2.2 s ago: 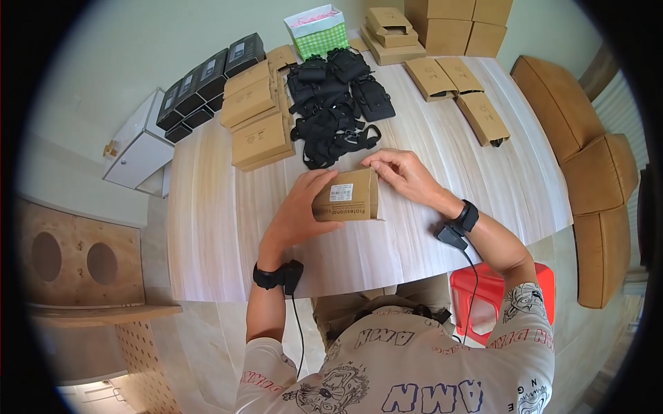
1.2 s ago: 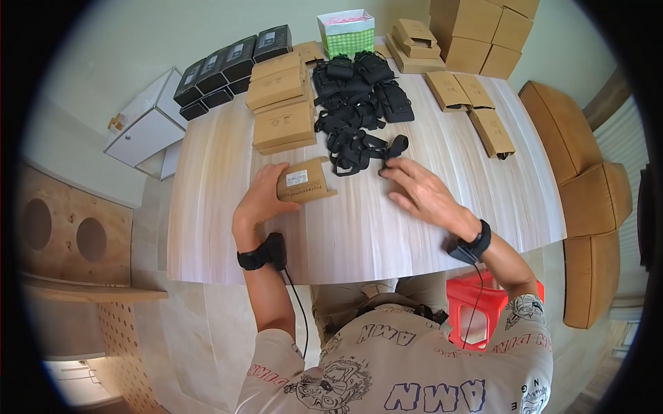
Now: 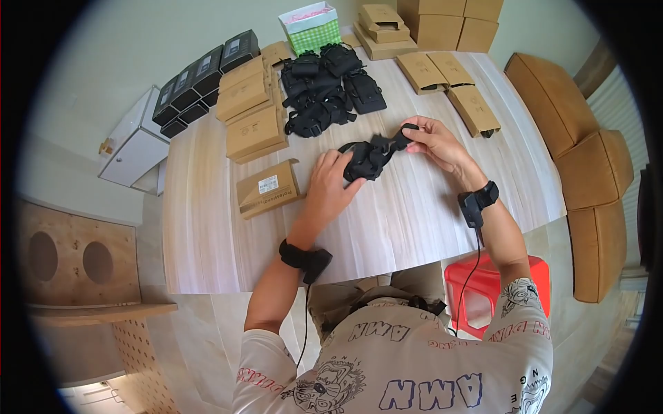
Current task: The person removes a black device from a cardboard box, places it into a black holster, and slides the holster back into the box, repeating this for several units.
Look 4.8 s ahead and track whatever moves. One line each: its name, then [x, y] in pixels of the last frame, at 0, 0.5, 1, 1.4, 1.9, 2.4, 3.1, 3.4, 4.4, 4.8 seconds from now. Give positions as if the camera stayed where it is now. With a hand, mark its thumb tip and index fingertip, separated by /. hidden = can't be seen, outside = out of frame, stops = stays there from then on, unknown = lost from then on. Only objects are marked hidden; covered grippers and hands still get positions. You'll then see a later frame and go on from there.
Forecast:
brown cardboard box with white label: [267, 189] [267, 189] [267, 189] [267, 189] [267, 189] [312, 179] [343, 172] [344, 169] [350, 175] [352, 175]
black strap harness: [373, 156] [373, 157] [377, 164] [364, 167] [360, 167] [359, 163] [378, 164] [386, 167] [388, 174] [384, 168]
left hand: [361, 185]/[351, 150] [366, 184]/[346, 140] [364, 188]/[363, 150] [356, 182]/[353, 146] [344, 186]/[345, 152] [309, 207]/[294, 161] [348, 200]/[334, 151] [352, 197]/[334, 149] [355, 203]/[344, 151] unknown
right hand: [401, 134]/[397, 130] [389, 150]/[385, 144] [379, 170]/[377, 142] [371, 187]/[360, 150] [372, 179]/[358, 150] [377, 173]/[363, 147] [373, 169]/[372, 154] [376, 158]/[372, 148] [377, 166]/[372, 158] [388, 164]/[384, 158]

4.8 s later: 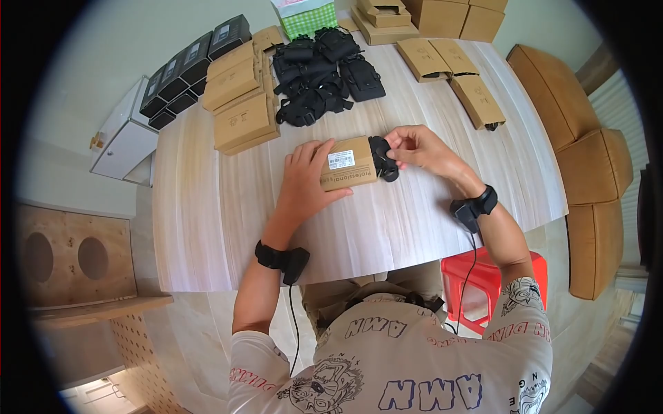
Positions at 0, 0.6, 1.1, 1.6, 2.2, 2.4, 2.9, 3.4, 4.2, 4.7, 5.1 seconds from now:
brown cardboard box with white label: [348, 169] [350, 169] [344, 164] [345, 166] [340, 154] [345, 156] [333, 141] [348, 164] [346, 151] [429, 107] [446, 96]
right hand: [387, 157]/[383, 149] [376, 159]/[382, 157] [373, 162]/[370, 161] [373, 159]/[375, 153] [375, 142]/[374, 129] [368, 156]/[367, 130] [372, 159]/[373, 120] [367, 174]/[360, 138] [363, 184]/[357, 131] [430, 130]/[443, 105] [441, 119]/[460, 104]

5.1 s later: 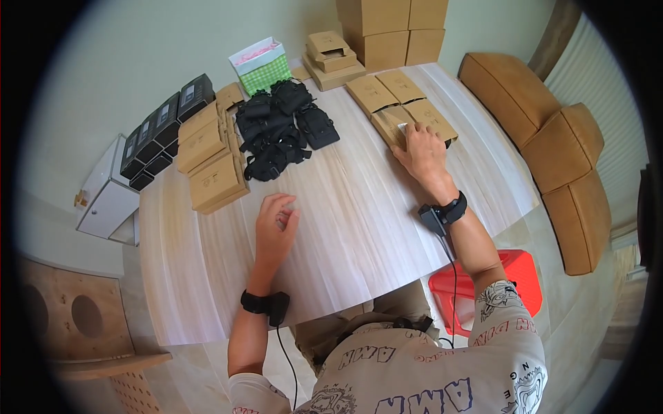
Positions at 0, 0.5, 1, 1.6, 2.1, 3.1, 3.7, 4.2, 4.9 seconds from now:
plain brown cardboard box: [217, 181] [217, 181] [217, 181] [229, 187] [277, 214] [253, 219] [283, 219] [295, 216] [296, 217]
black strap harness: [273, 161] [273, 161] [273, 161] [273, 161] [273, 161] [311, 198] [322, 211] [328, 202] [328, 205]
left hand: [295, 212]/[294, 200] [296, 212]/[294, 199] [243, 198]/[229, 181] [244, 212]/[214, 177] [287, 239]/[262, 199] [261, 243]/[236, 206] [291, 245]/[273, 199] [301, 242]/[281, 196] unknown
right hand: [394, 150]/[409, 133] [396, 148]/[409, 125] [348, 182]/[344, 174] [349, 175]/[346, 174] [346, 175]/[344, 174] [328, 220]/[310, 203] [322, 217]/[308, 200] [325, 210]/[315, 189] [324, 209]/[323, 182]

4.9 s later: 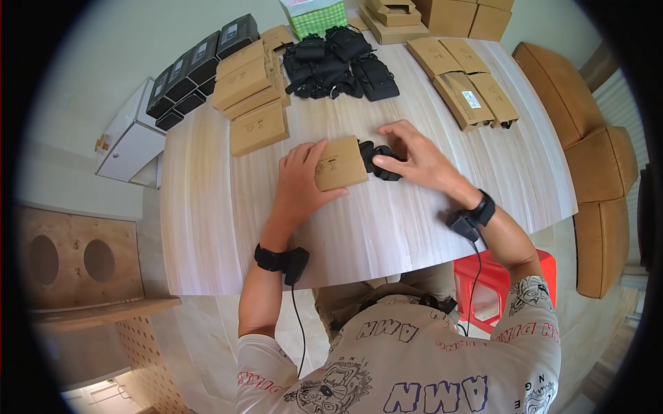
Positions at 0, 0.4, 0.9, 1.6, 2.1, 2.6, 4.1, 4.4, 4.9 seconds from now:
plain brown cardboard box: [343, 169] [344, 170] [339, 161] [353, 158] [386, 98] [460, 49] stops
plain brown cardboard box: [259, 128] [259, 128] [259, 128] [259, 128] [259, 128] [259, 128] [299, 140] [312, 149] [320, 153]
black holster pouch: [376, 79] [376, 79] [376, 79] [376, 79] [376, 79] [376, 79] [383, 158] [388, 152] [400, 144]
right hand: [379, 165]/[381, 136] [376, 163]/[376, 152] [372, 168]/[366, 151] [374, 160]/[372, 144] [414, 104]/[414, 96] [474, 49]/[480, 53] [395, 176]/[387, 137] [398, 163]/[396, 141] [409, 149]/[399, 131]

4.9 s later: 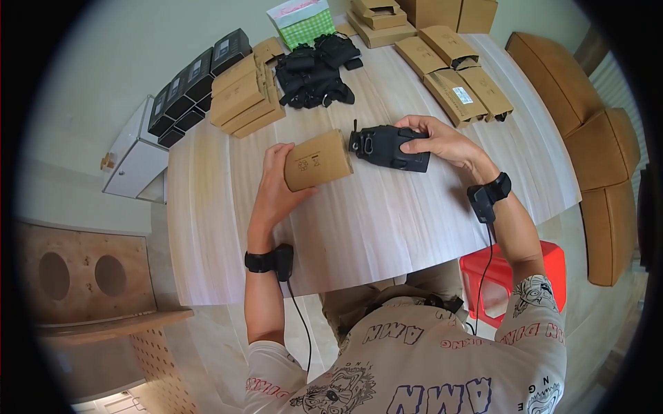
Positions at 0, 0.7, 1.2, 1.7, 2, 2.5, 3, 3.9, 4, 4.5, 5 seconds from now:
plain brown cardboard box: [316, 161] [331, 170] [329, 171] [347, 177] [339, 164] [347, 149] [335, 155] [364, 139] [392, 102] [474, 79] [476, 81]
black holster pouch: [393, 147] [397, 167] [399, 165] [395, 174] [380, 148] hidden hidden hidden hidden hidden hidden
left hand: [312, 190]/[296, 145] [324, 198]/[313, 149] [321, 199]/[310, 150] [334, 204]/[328, 155] [335, 193]/[320, 148] [334, 175]/[297, 141] [309, 161]/[299, 141] [313, 159]/[312, 143] [311, 160]/[311, 147] [321, 165]/[318, 152] [259, 125]/[240, 104]
right hand: [400, 151]/[391, 134] [404, 170]/[384, 151] [410, 167]/[388, 149] [385, 173]/[373, 153] [383, 139]/[386, 121] [374, 155]/[380, 119] [366, 177]/[375, 122] [383, 169]/[379, 118] [412, 136]/[416, 89] [469, 100]/[496, 77] [366, 138]/[366, 114]

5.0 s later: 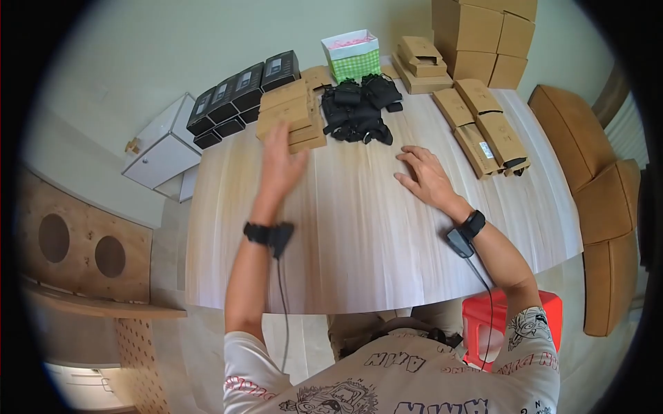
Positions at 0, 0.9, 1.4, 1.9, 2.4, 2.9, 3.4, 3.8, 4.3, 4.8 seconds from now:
plain brown cardboard box: [284, 116] [332, 190] [338, 189] [366, 197] [371, 200] [373, 201] [378, 204] [375, 200] [375, 192] [365, 180]
black strap harness: [364, 129] [356, 126] [400, 186] [405, 194] [409, 204] [411, 194] [413, 201] [408, 197] [403, 188] [404, 174]
left hand: [305, 149]/[291, 125] [330, 213]/[318, 171] [336, 214]/[326, 173] [362, 223]/[358, 177] [367, 226]/[366, 179] [369, 226]/[367, 180] [374, 228]/[372, 182] [372, 223]/[368, 178] [374, 218]/[365, 170] [343, 181]/[349, 175]
right hand: [400, 179]/[402, 157] [360, 149]/[358, 122] [404, 199]/[409, 167] [401, 201]/[401, 180] [401, 208]/[398, 188] [413, 207]/[410, 187] [401, 213]/[399, 192] [406, 196]/[403, 190] [407, 188]/[402, 178] [410, 186]/[407, 171]

